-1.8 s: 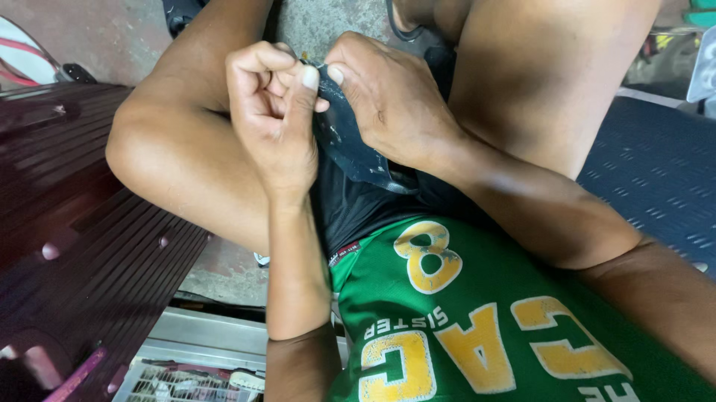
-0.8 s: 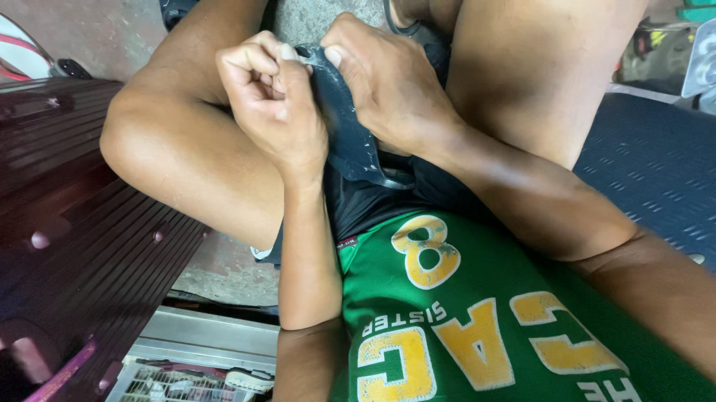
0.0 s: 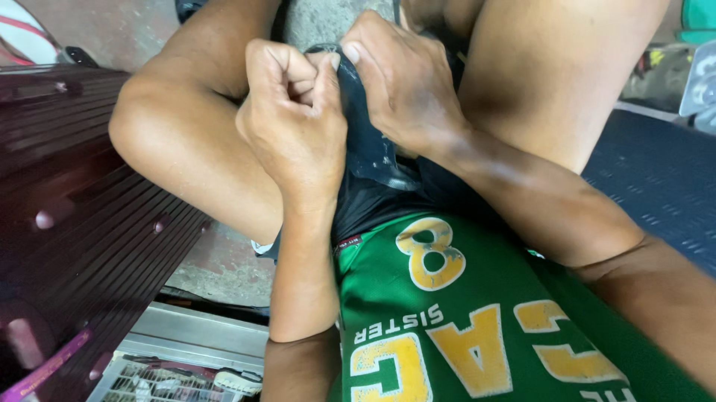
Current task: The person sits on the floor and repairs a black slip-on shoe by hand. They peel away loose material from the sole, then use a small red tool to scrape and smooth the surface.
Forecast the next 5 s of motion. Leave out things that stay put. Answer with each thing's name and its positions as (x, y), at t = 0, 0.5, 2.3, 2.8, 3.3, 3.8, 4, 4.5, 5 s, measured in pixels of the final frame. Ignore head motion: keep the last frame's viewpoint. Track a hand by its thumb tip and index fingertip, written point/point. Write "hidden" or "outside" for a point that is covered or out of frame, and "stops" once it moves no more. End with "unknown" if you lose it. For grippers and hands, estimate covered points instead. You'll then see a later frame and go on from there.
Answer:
black rubber shoe sole: (360, 123) (364, 125) (357, 95) (275, 91) (283, 146) (326, 97) (337, 101) (370, 105) (411, 175)
small red sandpaper piece: hidden hidden hidden hidden (520, 11) (520, 11) (522, 9) outside outside
left hand: (328, 49)/(301, 75) (323, 61)/(303, 85) outside/(311, 35) outside/(243, 6) (239, 67)/(265, 83) (321, 71)/(329, 71) (331, 61)/(338, 64) (326, 44)/(321, 30) (431, 71)/(415, 71)

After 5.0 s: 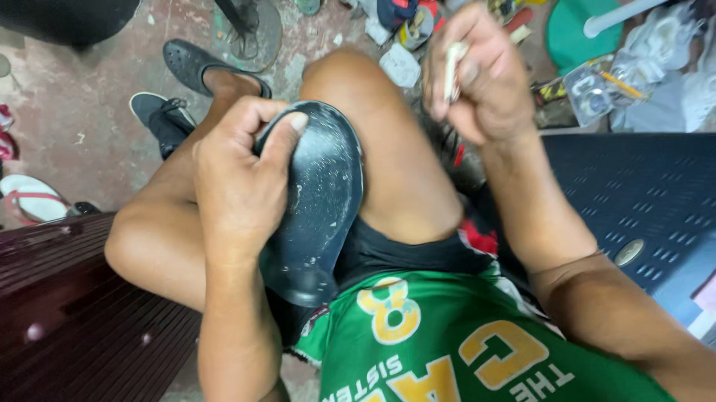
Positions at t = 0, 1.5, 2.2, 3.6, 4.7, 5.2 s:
black rubber shoe sole: (313, 201) (314, 158) (311, 155) (300, 178) (296, 173) (298, 179)
small red sandpaper piece: (453, 69) (372, 131) (365, 114) (342, 124) (327, 126) (337, 160)
left hand: (298, 115)/(290, 118) (350, 137)/(339, 128) (359, 135)/(348, 116) (345, 166)/(295, 115) (346, 169)/(292, 109) (349, 181)/(293, 106)
right hand: (469, 60)/(446, 51) (393, 106)/(383, 104) (374, 110)/(378, 95) (330, 134)/(339, 126) (346, 141)/(334, 124) (338, 145)/(334, 140)

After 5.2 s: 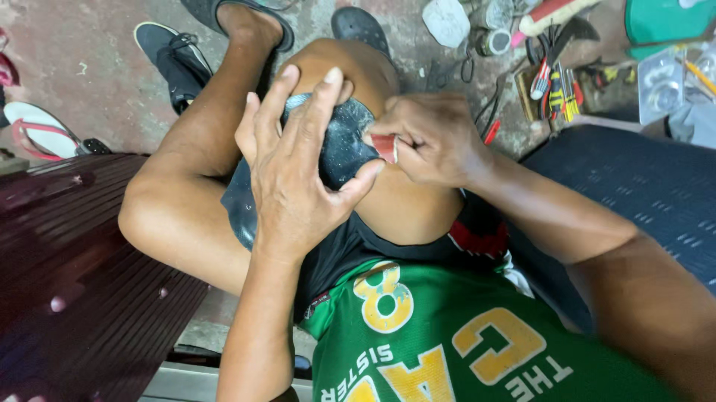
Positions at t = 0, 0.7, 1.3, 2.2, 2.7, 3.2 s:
small red sandpaper piece: (384, 146) (384, 134) (373, 108) (374, 92) (366, 75) hidden
left hand: (382, 163)/(330, 71) (379, 156)/(323, 66) (378, 158)/(325, 78) (380, 152)/(319, 75) (378, 151)/(323, 73) (385, 149)/(339, 101)
right hand: (374, 120)/(371, 114) (360, 113)/(369, 103) (361, 109)/(370, 98) (360, 93)/(372, 84) (375, 58)/(381, 51) (390, 123)/(387, 105)

